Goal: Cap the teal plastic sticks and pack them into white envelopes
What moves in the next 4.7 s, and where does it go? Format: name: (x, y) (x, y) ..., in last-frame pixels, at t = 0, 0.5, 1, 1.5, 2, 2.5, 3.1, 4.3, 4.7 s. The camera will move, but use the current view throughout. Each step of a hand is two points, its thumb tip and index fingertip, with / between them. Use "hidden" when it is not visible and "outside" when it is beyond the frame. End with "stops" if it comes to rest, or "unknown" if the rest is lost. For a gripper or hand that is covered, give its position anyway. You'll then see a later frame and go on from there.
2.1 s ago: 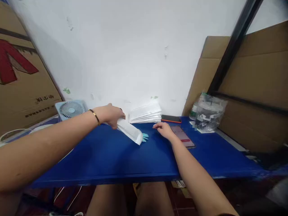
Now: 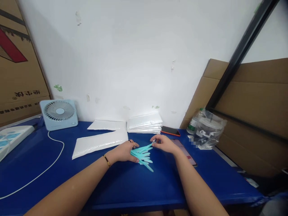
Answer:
teal plastic stick: (144, 164) (137, 176) stops
teal plastic stick: (142, 148) (134, 150) (131, 144) (133, 142) stops
left hand: (138, 164)/(140, 147) (134, 153)/(134, 150) (132, 146)/(131, 143) (131, 147)/(129, 147) (133, 158)/(130, 156) (135, 152)/(133, 149) (131, 150)/(130, 148) (133, 152)/(130, 153) (134, 157)/(132, 156)
right hand: (153, 147)/(151, 142) (150, 152)/(148, 150) (150, 146)/(149, 144) (149, 148)/(150, 148) (140, 158)/(141, 155) (150, 157)/(151, 153) (149, 148)/(150, 147) (149, 153)/(151, 152) (147, 159)/(149, 156)

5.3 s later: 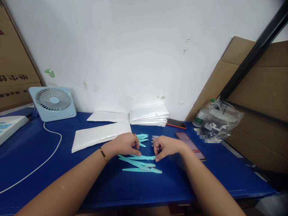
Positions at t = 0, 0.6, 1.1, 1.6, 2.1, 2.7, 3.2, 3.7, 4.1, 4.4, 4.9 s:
teal plastic stick: (142, 170) (142, 170) (142, 170) (142, 170) (142, 170) (142, 170) (142, 170) (141, 145) (138, 132) stops
teal plastic stick: hidden hidden hidden (139, 159) (139, 159) (138, 153) (138, 151) (137, 150) stops
small clear plastic cap: (158, 172) (158, 172) (158, 172) (158, 172) (158, 172) (158, 172) (158, 172) (155, 140) (161, 126) (157, 128) (154, 130)
left hand: (141, 155)/(137, 150) (138, 153)/(135, 146) (136, 145)/(134, 142) (138, 159)/(134, 159) (141, 153)/(137, 150) (140, 155)/(137, 153) (145, 162)/(142, 152) (142, 145)/(137, 146) (138, 131)/(137, 135) stops
right hand: (157, 161)/(158, 156) (154, 147)/(156, 143) (155, 143)/(157, 141) (154, 148)/(155, 147) (149, 158)/(150, 154) (152, 156)/(153, 152) (157, 140)/(157, 138) (152, 144)/(149, 140) (163, 125)/(162, 127) (160, 126)/(158, 127) (156, 129)/(153, 128)

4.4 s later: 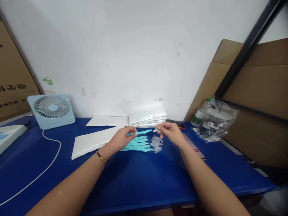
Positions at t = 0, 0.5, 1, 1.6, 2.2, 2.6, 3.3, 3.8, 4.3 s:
teal plastic stick: (137, 133) (138, 135) (143, 129) (149, 131) stops
teal plastic stick: (137, 138) (137, 138) (137, 138) (137, 138) (139, 136) (139, 136) (139, 135) (149, 129) (148, 129)
left hand: (137, 134)/(136, 135) (138, 136)/(137, 137) (135, 135)/(136, 131) (134, 138)/(133, 140) (135, 136)/(134, 138) (136, 135)/(135, 137) (138, 136)/(138, 142) (133, 137)/(134, 137) (131, 140)/(132, 142)
right hand: (158, 128)/(157, 129) (155, 131)/(152, 130) (158, 128)/(157, 127) (160, 141)/(161, 140) (155, 135)/(152, 133) (155, 133)/(151, 131) (155, 132)/(152, 130) (159, 129)/(159, 128) (155, 137)/(155, 137)

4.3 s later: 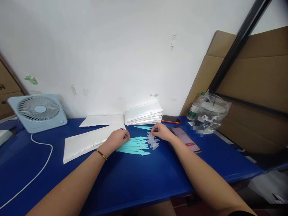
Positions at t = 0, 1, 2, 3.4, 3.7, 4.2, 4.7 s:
teal plastic stick: (135, 139) (137, 134) (143, 127) hidden hidden hidden hidden
teal plastic stick: hidden hidden hidden hidden hidden (135, 148) (136, 139)
left hand: (128, 138)/(128, 140) (129, 133)/(128, 135) (131, 138)/(132, 138) (134, 134)/(133, 138) (135, 134)/(133, 138) (135, 138)/(135, 134) (135, 139)/(133, 141)
right hand: (152, 133)/(152, 134) (150, 132)/(150, 133) (154, 130)/(153, 127) (152, 131)/(151, 131) (150, 132)/(149, 131) (148, 137)/(147, 136) (151, 135)/(151, 135)

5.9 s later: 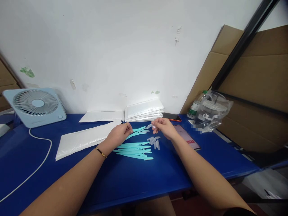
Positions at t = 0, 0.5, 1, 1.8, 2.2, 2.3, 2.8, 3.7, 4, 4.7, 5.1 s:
teal plastic stick: (135, 144) (135, 144) (137, 140) (136, 136) hidden hidden hidden hidden hidden hidden hidden
teal plastic stick: hidden hidden (136, 147) (137, 147) (137, 139) (137, 139) (137, 138) hidden hidden hidden hidden
teal plastic stick: hidden hidden hidden hidden hidden hidden hidden (137, 151) (138, 149) (138, 142) hidden
left hand: (133, 131)/(131, 132) (133, 132)/(132, 130) (134, 140)/(134, 143) (137, 146)/(137, 145) (134, 138)/(133, 142) (134, 138)/(133, 141) (136, 142)/(136, 139) (140, 147)/(138, 143) (139, 150)/(138, 151) (137, 140)/(135, 143) (138, 149)/(135, 147)
right hand: (152, 122)/(153, 125) (148, 131)/(149, 132) (151, 139)/(152, 138) (159, 139)/(156, 136) (153, 137)/(151, 137) (152, 138)/(149, 138) (152, 137)/(150, 136) (153, 143)/(150, 141) (155, 147)/(154, 145) (148, 142)/(146, 141) (161, 146)/(158, 143)

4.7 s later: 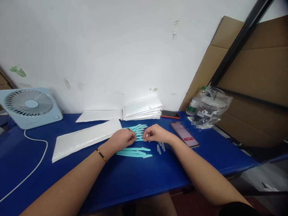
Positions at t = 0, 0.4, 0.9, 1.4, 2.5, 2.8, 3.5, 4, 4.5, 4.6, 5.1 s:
teal plastic stick: (135, 149) (136, 149) (135, 143) (135, 140) hidden hidden hidden hidden hidden hidden hidden
teal plastic stick: hidden hidden (132, 152) (132, 152) (134, 143) (135, 143) (135, 144) (136, 143) stops
small clear plastic cap: (163, 147) (163, 147) (163, 147) (163, 147) (163, 147) (163, 147) (163, 147) (163, 147) (163, 147) (164, 148) (153, 148)
small clear plastic cap: (159, 149) (159, 149) (159, 149) (159, 149) (153, 142) (154, 141) (148, 141) (146, 141) (146, 144) stops
left hand: (135, 138)/(134, 141) (136, 147)/(134, 146) (135, 142)/(132, 144) (133, 140)/(132, 142) (133, 143)/(132, 144) (133, 143)/(132, 144) (134, 144)/(133, 145) (135, 144)/(133, 144) (140, 153)/(139, 145) (140, 158)/(138, 152) (140, 152)/(137, 152)
right hand: (146, 141)/(144, 140) (160, 144)/(157, 141) (157, 139)/(151, 139) (152, 140)/(148, 139) (151, 146)/(149, 140) (155, 146)/(152, 143) (152, 143)/(150, 140) (149, 143)/(146, 143) (164, 147)/(157, 143) (166, 150)/(160, 146) (155, 151)/(151, 148)

